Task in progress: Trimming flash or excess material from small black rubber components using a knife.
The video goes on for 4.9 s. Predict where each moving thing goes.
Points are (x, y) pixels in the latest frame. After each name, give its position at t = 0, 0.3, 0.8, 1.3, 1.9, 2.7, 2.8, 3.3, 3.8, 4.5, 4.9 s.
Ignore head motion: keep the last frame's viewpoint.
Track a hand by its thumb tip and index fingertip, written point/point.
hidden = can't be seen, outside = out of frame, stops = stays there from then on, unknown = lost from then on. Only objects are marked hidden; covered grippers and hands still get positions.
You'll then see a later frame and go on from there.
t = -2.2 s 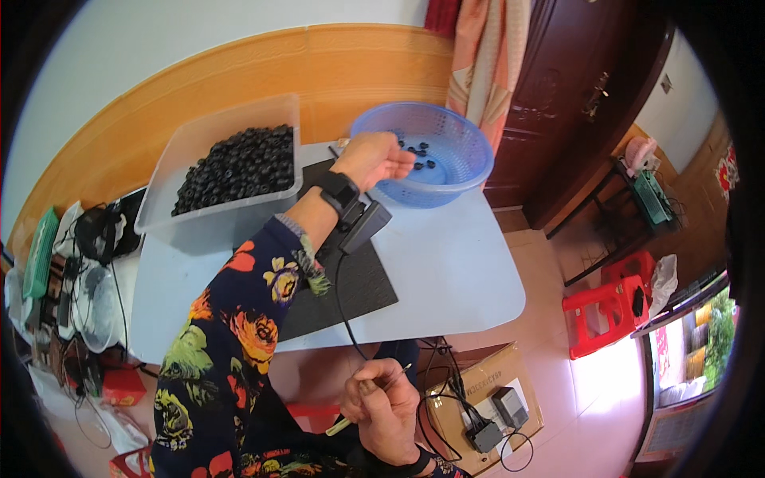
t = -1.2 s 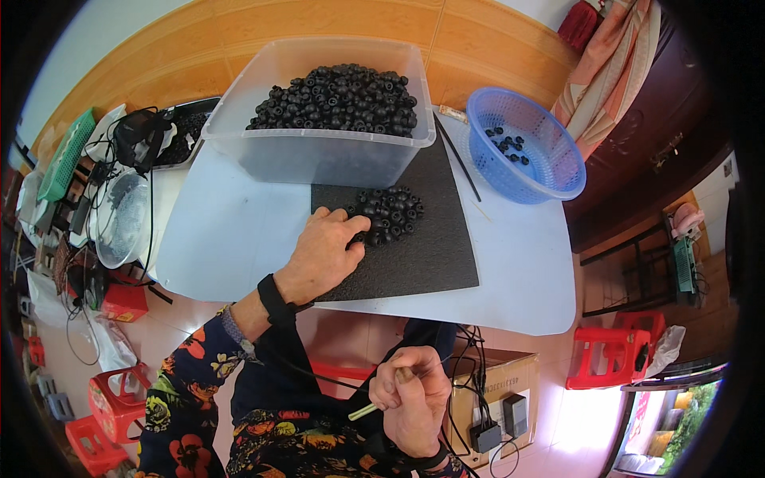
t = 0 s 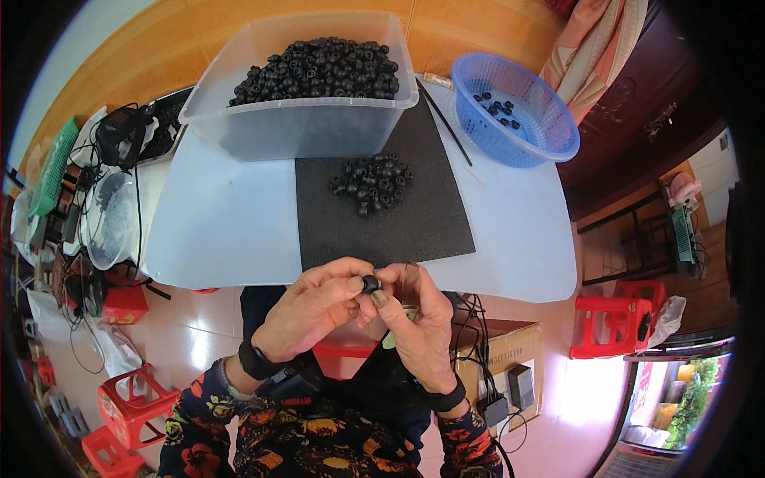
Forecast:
small knife with pale green handle: (396, 325) (395, 328) (405, 288) (394, 301) (393, 302) (389, 299) (389, 299) (388, 297) (386, 295) (388, 293) (392, 298)
left hand: (351, 279)/(376, 277) (358, 285)/(381, 284) (361, 297)/(380, 291) (362, 301)/(380, 295) (363, 298)/(375, 295) (357, 300)/(379, 295) (356, 300)/(379, 296) (354, 296)/(376, 294) (354, 295)/(374, 296) (356, 291)/(376, 294) (359, 289)/(376, 288)
right hand: (380, 292)/(382, 281) (379, 295)/(378, 288) (390, 280)/(389, 279) (369, 307)/(385, 303) (369, 302)/(386, 304) (358, 312)/(385, 309) (357, 313)/(387, 308) (359, 307)/(388, 308) (357, 310)/(389, 306) (360, 305)/(389, 304) (365, 299)/(387, 301)

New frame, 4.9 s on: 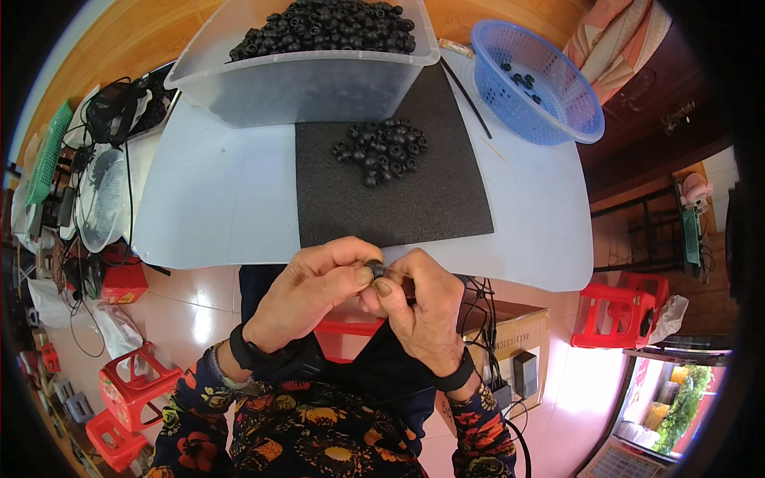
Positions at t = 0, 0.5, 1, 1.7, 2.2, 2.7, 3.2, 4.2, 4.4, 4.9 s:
small knife with pale green handle: (402, 282) (394, 274) (387, 279) (410, 290) (410, 308) (409, 292) (404, 294) (403, 285) (403, 285) (399, 293)
small black rubber component: (374, 269) (371, 266) (370, 264) (368, 268) (373, 269) (380, 288) (385, 285) stops
left hand: (364, 272)/(384, 270) (362, 281)/(378, 261) (361, 278)/(375, 261) (356, 266)/(381, 263) (353, 265)/(381, 263) (365, 282)/(390, 282) (371, 278)/(395, 284) (369, 275)/(395, 279) stops
right hand: (371, 282)/(396, 284) (365, 280)/(394, 283) (363, 273)/(389, 287) (378, 278)/(377, 253) (377, 279)/(389, 270) (369, 306)/(400, 281) (373, 295)/(409, 293) (368, 292)/(406, 290) stops

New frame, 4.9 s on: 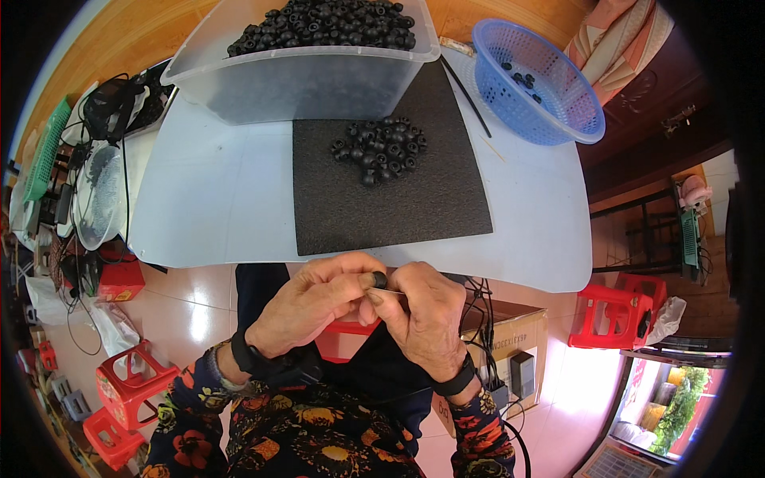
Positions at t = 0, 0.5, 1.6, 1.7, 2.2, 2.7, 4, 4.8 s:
small knife with pale green handle: (396, 293) (398, 287) (429, 275) (419, 280) (419, 288) (404, 276) (384, 271) (384, 270)
small black rubber component: (379, 280) (378, 279) (367, 272) (367, 276) (369, 287) (364, 268) (359, 263) (361, 262)
left hand: (362, 274)/(387, 279) (360, 276)/(387, 281) (357, 274)/(379, 272) (358, 275)/(379, 274) (364, 290)/(384, 293) (361, 277)/(376, 259) (350, 275)/(364, 253) (354, 276)/(367, 261)
right hand: (364, 294)/(399, 294) (365, 291)/(402, 289) (399, 262)/(404, 260) (384, 270)/(391, 258) (379, 279)/(376, 279) (377, 275)/(390, 265) (358, 274)/(380, 275) (363, 272)/(384, 275)

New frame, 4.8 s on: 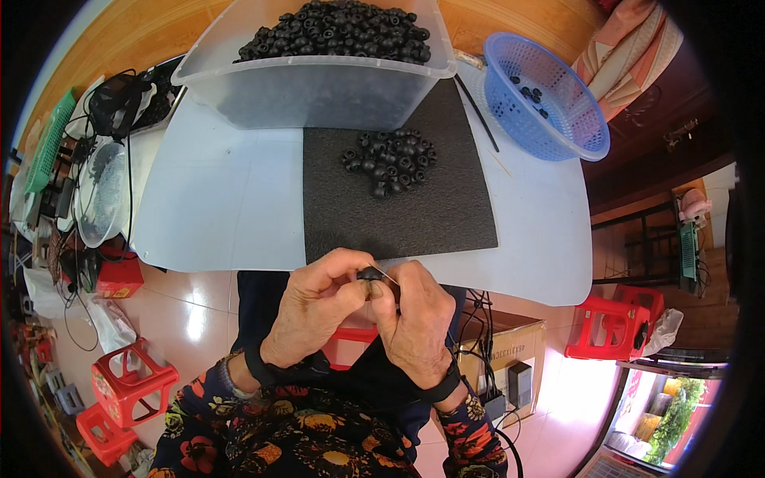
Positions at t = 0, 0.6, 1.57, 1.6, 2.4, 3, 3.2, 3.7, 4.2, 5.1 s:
small knife with pale green handle: (392, 282) (408, 276) (422, 290) (422, 290) (396, 297) (405, 283) (403, 286) (400, 282) (397, 281) (412, 290)
small black rubber component: (369, 274) (375, 279) (375, 279) (375, 278) (377, 281) (381, 284) (380, 285) (379, 283) (379, 284) (394, 280)
left hand: (362, 287)/(375, 273) (370, 287)/(382, 275) (363, 286)/(384, 270) (362, 285)/(385, 271) (360, 277)/(389, 277) (366, 284)/(394, 283) (368, 282)/(394, 283) (363, 285)/(388, 281) (366, 278)/(388, 282) (380, 278)/(403, 281)
right hand: (371, 283)/(391, 287) (389, 279)/(382, 287) (388, 280)/(390, 282) (387, 280)/(393, 280) (364, 296)/(397, 290) (366, 292)/(402, 289) (365, 295)/(401, 292) (365, 292)/(403, 289) (368, 291)/(402, 286) (380, 291)/(411, 289)

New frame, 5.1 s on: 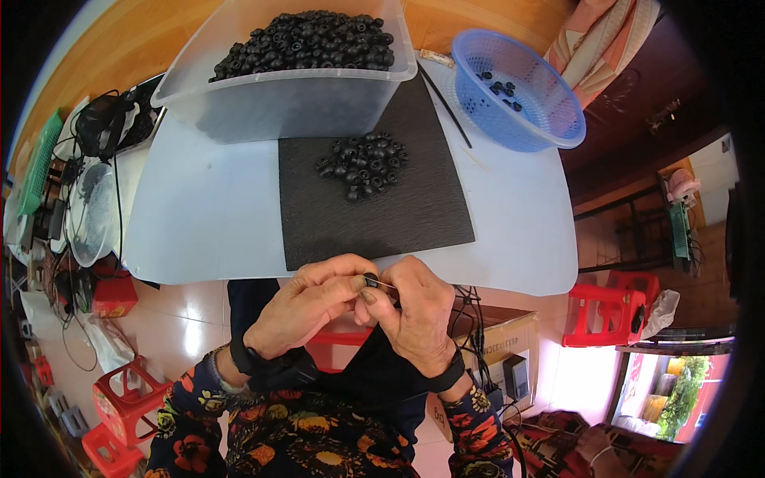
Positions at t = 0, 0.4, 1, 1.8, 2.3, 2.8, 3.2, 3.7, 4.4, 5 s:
small knife with pale green handle: (390, 288) (406, 285) (418, 294) (477, 367) (501, 347) (389, 234) (365, 215) (376, 264) (433, 267) (406, 285)
small black rubber component: (371, 280) (383, 279) (398, 281) hidden hidden hidden hidden hidden hidden hidden
left hand: (357, 279)/(380, 280) (367, 278)/(393, 278) (380, 280)/(405, 282) (524, 81)/(528, 94) (545, 94)/(543, 105) (309, 252)/(323, 253) (314, 242)/(331, 238) (343, 257)/(357, 252) (367, 285)/(387, 281) (374, 282)/(392, 273)
right hand: (358, 291)/(389, 288) (378, 283)/(403, 290) (389, 286)/(418, 288) (460, 357)/(457, 356) (487, 337)/(474, 341) (391, 245)/(398, 234) (357, 219)/(371, 209) (366, 269)/(365, 247) (407, 266)/(410, 260) (377, 289)/(398, 287)

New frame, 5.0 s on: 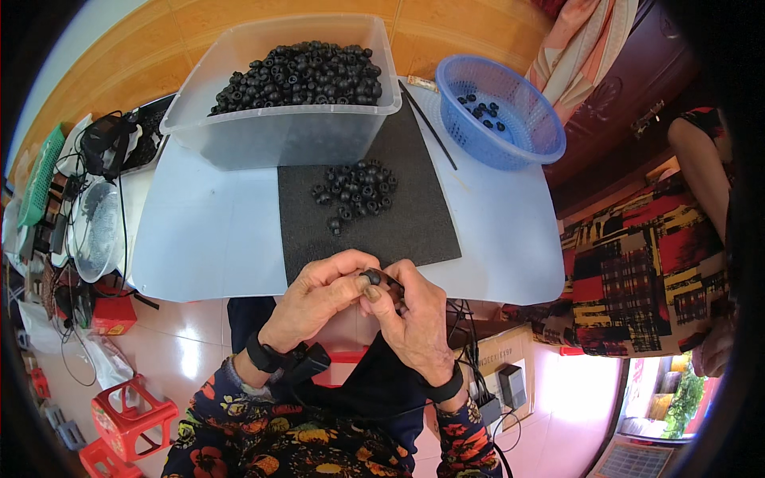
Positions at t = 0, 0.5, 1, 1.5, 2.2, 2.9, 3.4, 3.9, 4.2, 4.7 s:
small knife with pale green handle: (392, 284) (391, 273) (385, 270) (381, 272) (375, 272) (371, 278) (385, 282) stops
small black rubber component: (372, 277) (370, 271) (368, 265) (364, 261) (363, 262) (362, 267) (366, 275) stops
left hand: (363, 282)/(379, 275) (365, 277)/(376, 265) (362, 272)/(376, 258) (354, 269)/(368, 256) (357, 270)/(368, 260) (350, 275)/(363, 263) (351, 271)/(373, 271) stops
right hand: (366, 288)/(386, 289) (367, 280)/(388, 283) (367, 275)/(383, 282) (362, 272)/(380, 279) (362, 270)/(383, 277) (358, 278)/(381, 283) stops

